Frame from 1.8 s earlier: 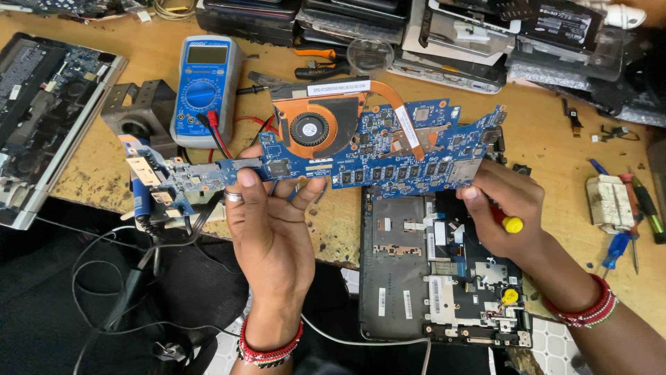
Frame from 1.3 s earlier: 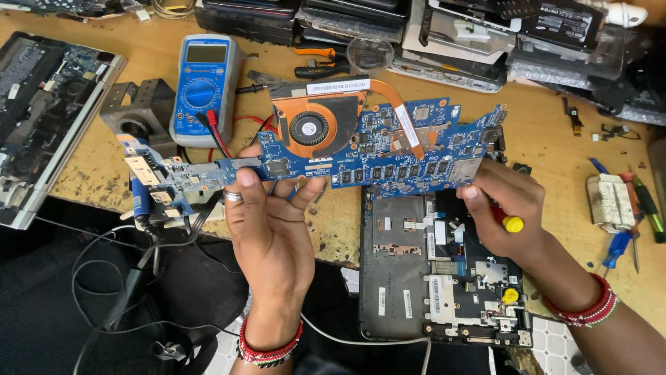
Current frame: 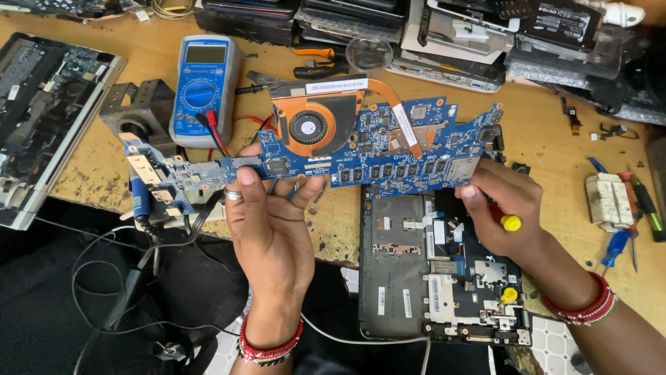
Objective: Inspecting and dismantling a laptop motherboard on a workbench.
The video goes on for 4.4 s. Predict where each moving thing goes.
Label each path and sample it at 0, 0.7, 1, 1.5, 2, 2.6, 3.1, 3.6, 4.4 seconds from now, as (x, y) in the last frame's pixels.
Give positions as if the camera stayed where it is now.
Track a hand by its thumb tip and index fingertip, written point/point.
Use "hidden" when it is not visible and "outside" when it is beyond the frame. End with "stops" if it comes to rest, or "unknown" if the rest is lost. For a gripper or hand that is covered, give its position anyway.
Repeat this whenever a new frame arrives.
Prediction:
blue laptop motherboard with fan: (331, 155) (331, 155) (333, 151) (335, 151) (339, 151) (340, 154) (341, 156) (345, 158) (355, 176)
red and yellow screwdriver: (505, 219) (505, 220) (507, 217) (511, 219) (514, 219) (513, 223) (508, 222) (516, 300) (582, 268)
left hand: (242, 177)/(259, 147) (243, 177)/(260, 149) (245, 178)/(258, 147) (247, 178)/(257, 146) (254, 177)/(270, 150) (255, 179)/(276, 150) (256, 185)/(275, 153) (276, 190)/(286, 175) (286, 203)/(292, 171)
right hand: (465, 182)/(462, 189) (465, 182)/(459, 186) (468, 182)/(471, 189) (473, 185)/(474, 190) (475, 185)/(477, 189) (474, 186)/(478, 193) (472, 189)/(468, 186) (511, 293)/(510, 278) (500, 200)/(522, 166)

